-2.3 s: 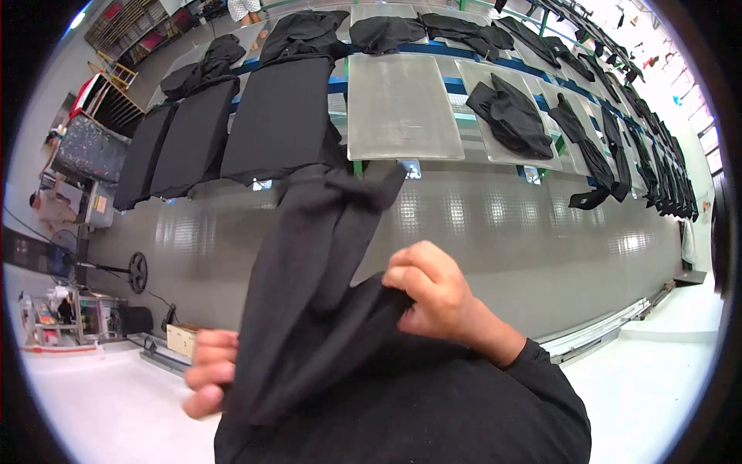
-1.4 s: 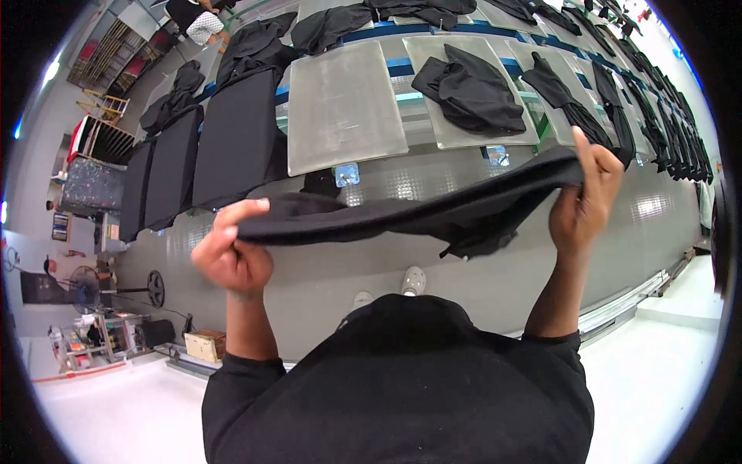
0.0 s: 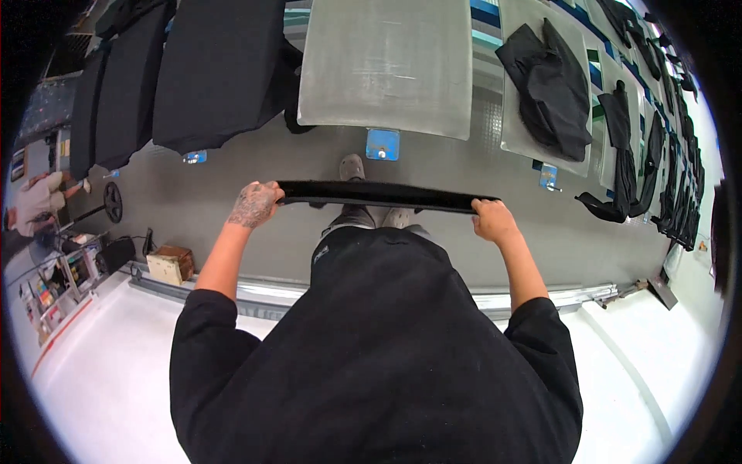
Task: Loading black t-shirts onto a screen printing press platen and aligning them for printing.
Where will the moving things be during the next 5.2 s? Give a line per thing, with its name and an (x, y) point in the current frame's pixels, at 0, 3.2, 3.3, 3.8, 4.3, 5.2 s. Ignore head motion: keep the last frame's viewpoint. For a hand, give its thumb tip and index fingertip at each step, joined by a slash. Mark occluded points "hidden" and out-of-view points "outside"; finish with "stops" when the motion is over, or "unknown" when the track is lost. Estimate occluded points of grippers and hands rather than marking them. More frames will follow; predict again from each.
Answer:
black t-shirt: (378, 195) (384, 58) (385, 46) (391, 50) (386, 47) (388, 71)
left hand: (280, 208)/(276, 201) outside outside outside outside (281, 112)/(284, 120)
right hand: (477, 218)/(477, 212) outside outside (466, 55)/(477, 51) (483, 81)/(478, 86) (495, 130)/(481, 134)

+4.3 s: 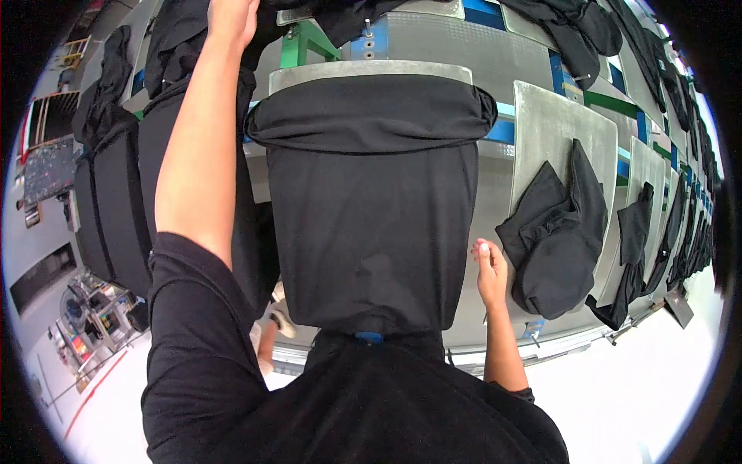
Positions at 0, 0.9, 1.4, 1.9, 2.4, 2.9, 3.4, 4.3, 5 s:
black t-shirt: (371, 197) (376, 225) (376, 215) (375, 224) (377, 218) (375, 209) (373, 212) stops
left hand: outside (275, 286)/(280, 287) (293, 283)/(295, 281) (286, 297)/(288, 294) (289, 289)/(301, 283) (287, 285)/(292, 282) (288, 252)/(299, 245) (277, 225)/(291, 222) (272, 234)/(299, 233)
right hand: (479, 245)/(475, 241) (487, 288)/(473, 286) (462, 289)/(452, 289) (471, 297)/(463, 294) (462, 293)/(451, 290) (461, 287)/(455, 289) (455, 246)/(446, 239) (479, 233)/(444, 234) (478, 239)/(440, 245)

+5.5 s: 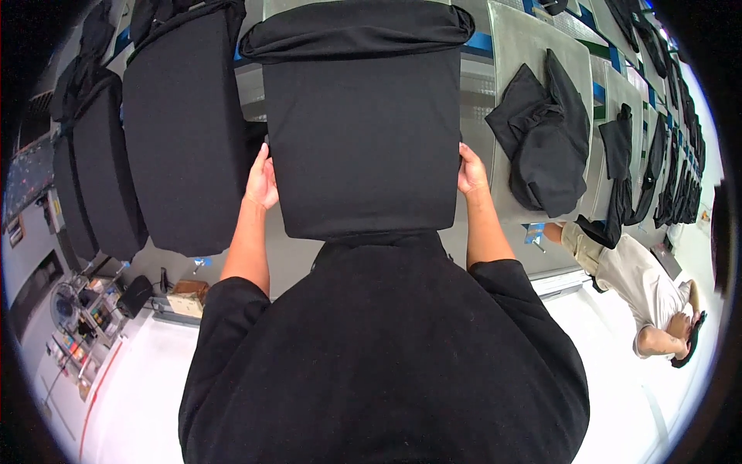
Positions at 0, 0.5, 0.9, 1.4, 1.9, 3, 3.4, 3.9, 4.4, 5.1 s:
black t-shirt: (363, 125) (366, 120) (366, 124) (364, 119) (362, 101) (362, 90) (368, 98) (365, 132) (365, 134) (371, 125)
left hand: (264, 143)/(295, 145) (265, 130)/(297, 136) (263, 77)/(270, 82) (263, 69)/(252, 61) (264, 2)/outside (369, 44)/(367, 7) (335, 22)/outside (365, 243)/(366, 218) (373, 231)/(376, 209) (362, 245)/(370, 228)
right hand: (458, 144)/(447, 139) (455, 134)/(438, 137) (466, 66)/(455, 73) (466, 53)/(469, 44) outside (374, 39)/(378, 9) (401, 26)/outside (380, 238)/(374, 212) (394, 220)/(392, 215) (421, 241)/(424, 228)

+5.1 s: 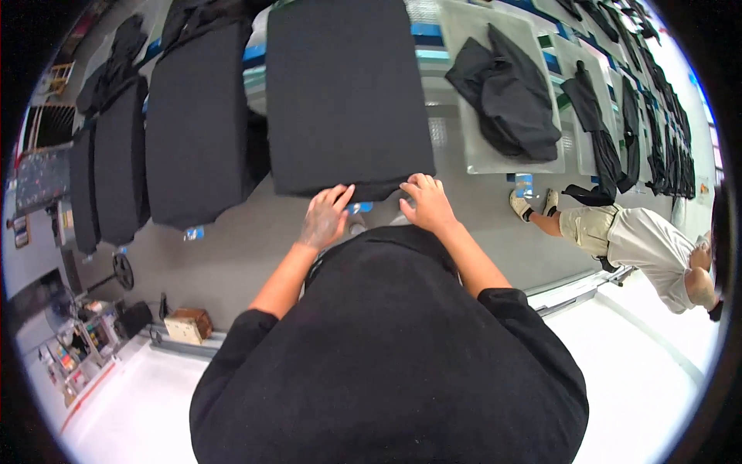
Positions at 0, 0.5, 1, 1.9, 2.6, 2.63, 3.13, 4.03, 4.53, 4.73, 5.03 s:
black t-shirt: (345, 99) (364, 95) stops
black t-shirt: (508, 95) (496, 99) (502, 98) (567, 265) (566, 258) (563, 258) (591, 265) (602, 246) (507, 221) (492, 216) (494, 199)
left hand: (346, 210)/(352, 190) (313, 164)/(291, 151) (369, 239)/(358, 249) (552, 293)/(556, 284) (573, 264)/(576, 247) (570, 277)/(581, 260) (572, 261)/(576, 255) (596, 281)/(607, 277) (457, 242)/(458, 239) (427, 230)/(434, 225) (429, 199)/(439, 199)
right hand: (405, 201)/(405, 187) (495, 107)/(512, 96) (510, 93)/(509, 92) (603, 309)/(609, 269) (610, 278)/(614, 266) (602, 281)/(609, 265) (634, 279)/(641, 276) (642, 260)/(643, 261) (571, 225)/(568, 221) (558, 216)/(554, 215) (564, 199)/(561, 196)

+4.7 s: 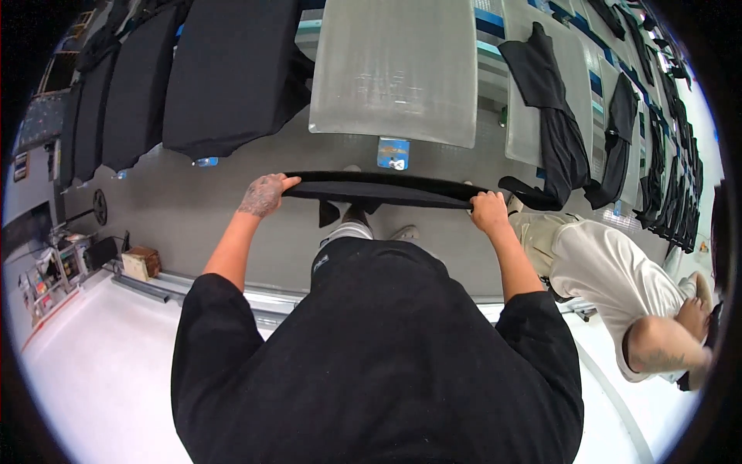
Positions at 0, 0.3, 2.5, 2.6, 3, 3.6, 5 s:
black t-shirt: (380, 190) (375, 154) hidden (388, 77) (383, 61) (402, 38) (408, 60)
left hand: (278, 190)/(288, 187) (279, 158)/(290, 158) unknown
right hand: (478, 208)/(474, 206) (487, 188)/(484, 183) unknown

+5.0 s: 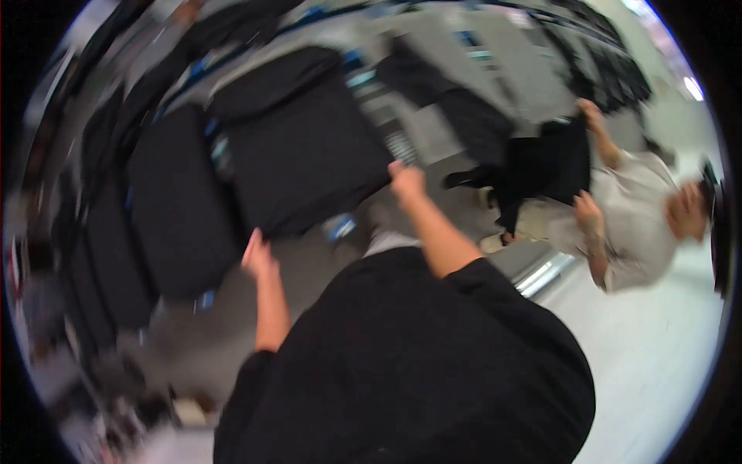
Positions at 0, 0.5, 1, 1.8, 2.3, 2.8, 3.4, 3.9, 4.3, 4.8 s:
black t-shirt: (299, 142) (306, 160) (313, 154) (313, 156) (313, 156) (313, 156) (313, 156) (313, 156) (306, 152) (293, 158)
left hand: (257, 232)/(257, 232) (260, 256)/(261, 257) (271, 256)/(273, 256) (380, 248)/(372, 236) (408, 234)/(409, 224) (436, 233)/(435, 226) (420, 241)/(413, 238) (243, 262)/(262, 265) (253, 248)/(263, 253) (260, 254)/(267, 264)
right hand: (392, 163)/(395, 174) (420, 169)/(410, 170) (425, 174)/(418, 182) (424, 250)/(426, 234) (404, 296)/(365, 271) (441, 333)/(409, 315) (457, 253)/(454, 232) (396, 215)/(396, 219) (396, 171)/(385, 184) (402, 180)/(405, 189)

